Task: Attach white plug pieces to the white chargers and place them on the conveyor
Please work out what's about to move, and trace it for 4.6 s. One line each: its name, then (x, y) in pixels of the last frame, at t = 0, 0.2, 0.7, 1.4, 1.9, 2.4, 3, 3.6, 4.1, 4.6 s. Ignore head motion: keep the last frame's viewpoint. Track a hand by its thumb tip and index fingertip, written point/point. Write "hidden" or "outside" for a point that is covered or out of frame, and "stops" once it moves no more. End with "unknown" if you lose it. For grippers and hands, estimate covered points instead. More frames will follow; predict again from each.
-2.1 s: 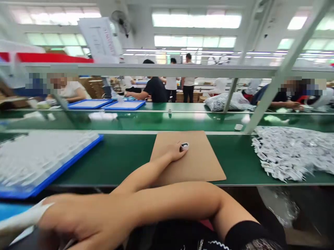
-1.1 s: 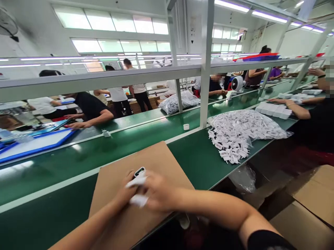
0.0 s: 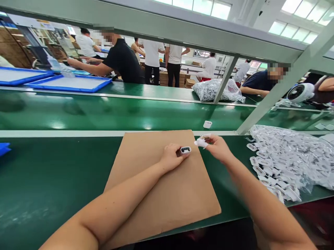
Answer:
white charger body: (185, 150) (186, 150) (187, 151) (188, 151) (186, 152) (186, 153) (186, 152) (179, 123) (169, 121) (169, 121)
white two-pin plug piece: (200, 142) (198, 145) (198, 146) (196, 147) (190, 150) (189, 150) (188, 149) (181, 121) (169, 117) (169, 117)
white two-pin plug piece: hidden hidden hidden hidden hidden hidden hidden hidden (230, 144) (220, 140)
left hand: (187, 156)/(185, 150) (188, 155)/(189, 147) (189, 155)/(190, 150) (188, 156)/(191, 148) (191, 156)/(189, 155) (191, 156)/(188, 156) (191, 157)/(188, 156) (183, 126)/(180, 124) unknown
right hand: (199, 144)/(200, 141) (195, 144)/(194, 144) (197, 144)/(197, 143) (194, 148)/(193, 144) (192, 151)/(185, 145) (193, 151)/(186, 149) (192, 152)/(187, 150) (244, 146)/(254, 148) (233, 147)/(231, 143) (218, 139)/(217, 139)

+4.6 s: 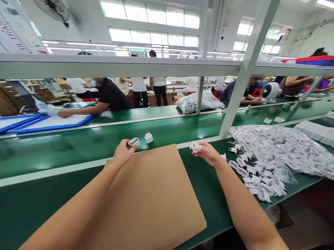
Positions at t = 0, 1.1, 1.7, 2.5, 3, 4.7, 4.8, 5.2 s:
white charger body: hidden (160, 169) (158, 168) (159, 170) (159, 168) (167, 169) (172, 171) (158, 142)
white two-pin plug piece: (196, 147) (158, 166) (160, 163) (154, 166) (156, 166) (169, 165) (173, 168) (156, 139)
white two-pin plug piece: (223, 157) (223, 157) (223, 157) (223, 157) (223, 157) (223, 157) (223, 157) (204, 149)
right hand: (192, 147)/(194, 146) (169, 165)/(166, 162) (169, 165)/(172, 159) (174, 163)/(172, 162) (174, 163)/(168, 164) (178, 168)/(172, 167) (176, 164)/(173, 158) (198, 156)/(195, 149)

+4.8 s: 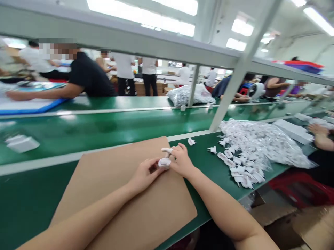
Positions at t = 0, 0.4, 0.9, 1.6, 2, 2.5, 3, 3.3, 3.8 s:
white charger body: (164, 163) (147, 133) (96, 136) stops
white two-pin plug piece: (165, 160) (145, 130) (92, 132) stops
white two-pin plug piece: (191, 142) (190, 141) (176, 148) (171, 157) (171, 158) (171, 159) (169, 153) (167, 155) (175, 157)
left hand: (164, 167)/(164, 160) (148, 136)/(143, 133) unknown
right hand: (167, 157)/(164, 151) (189, 149)/(186, 142) (177, 146)/(177, 145) (197, 135)/(198, 133) (227, 137)/(227, 134) (236, 144)/(239, 142) (186, 156)/(180, 145) (163, 161)/(164, 155) (179, 161)/(178, 160)

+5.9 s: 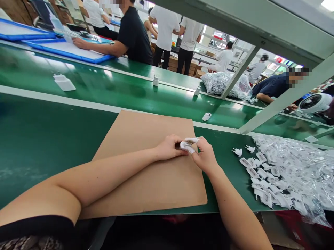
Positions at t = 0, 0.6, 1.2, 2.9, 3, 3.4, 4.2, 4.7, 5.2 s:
white charger body: (183, 145) (181, 146) (179, 145) (160, 104) (158, 104) (131, 95) stops
white two-pin plug piece: (187, 144) (179, 145) (177, 143) (159, 101) (157, 100) (129, 90) stops
white charger body: (207, 117) (207, 117) (207, 117) (207, 117) (207, 117) (171, 111) (186, 146) stops
white two-pin plug piece: (238, 151) (238, 151) (238, 151) hidden hidden (219, 148) (210, 142) (198, 140) (195, 140)
left hand: (188, 152)/(185, 150) (188, 153)/(185, 149) (188, 153)/(184, 149) (159, 110)/(153, 107) (158, 110)/(153, 103) (170, 112)/(164, 104) (190, 154)/(189, 143) (191, 154)/(189, 150) (190, 154)/(189, 149)
right hand: (190, 147)/(186, 141) (189, 144)/(185, 140) (190, 144)/(185, 140) (227, 150)/(227, 144) (225, 148)/(223, 143) (219, 152)/(218, 143) (208, 140)/(209, 139) (197, 142)/(199, 139) (195, 144)/(197, 139)

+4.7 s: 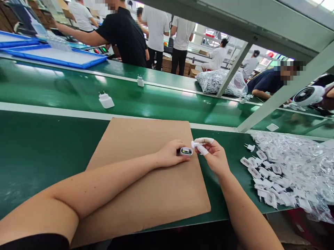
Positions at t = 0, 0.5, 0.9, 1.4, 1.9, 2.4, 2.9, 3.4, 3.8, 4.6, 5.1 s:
white two-pin plug piece: (196, 144) (190, 145) (183, 149) (184, 148) (181, 147) (181, 147) (182, 148) (185, 149) (186, 151) (188, 144) (188, 139)
left hand: (190, 159)/(188, 154) (188, 158)/(187, 153) (190, 157)/(187, 155) (189, 158)/(184, 155) (189, 157)/(185, 155) (189, 157)/(185, 155) (188, 158)/(184, 155) (187, 156)/(184, 156) (189, 158)/(189, 150) (188, 151)/(188, 144) (186, 146)/(188, 144)
right hand: (195, 147)/(196, 142) (193, 148)/(195, 143) (190, 151)/(184, 147) (193, 151)/(185, 150) (190, 148)/(184, 142) (189, 149)/(183, 146) (193, 151)/(190, 152) (191, 154)/(187, 150) (187, 149)/(186, 144) (188, 148)/(188, 139) (187, 152)/(198, 133)

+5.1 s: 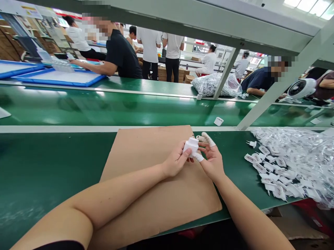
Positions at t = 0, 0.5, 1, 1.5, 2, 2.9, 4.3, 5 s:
white charger body: (190, 148) (191, 154) (193, 152) (195, 154) (194, 157) (186, 156) (143, 107) (129, 114)
white two-pin plug piece: (193, 141) (194, 145) (198, 142) (203, 153) (201, 157) (192, 154) (140, 102) (126, 109)
white charger body: (219, 122) (219, 122) (219, 122) (219, 122) (219, 122) (219, 122) (219, 122) (161, 121)
left hand: (191, 148)/(193, 146) (193, 150)/(195, 152) (197, 150)/(200, 150) (197, 160)/(197, 157) (194, 163)/(189, 163) (189, 163)/(185, 159) (147, 106)/(143, 104) (151, 124)/(151, 116)
right hand: (193, 154)/(201, 135) (195, 159)/(193, 145) (196, 158)/(201, 143) (202, 155)/(202, 150) (199, 158)/(199, 154) (192, 157)/(191, 153) (229, 147)/(243, 145) (214, 144)/(215, 139)

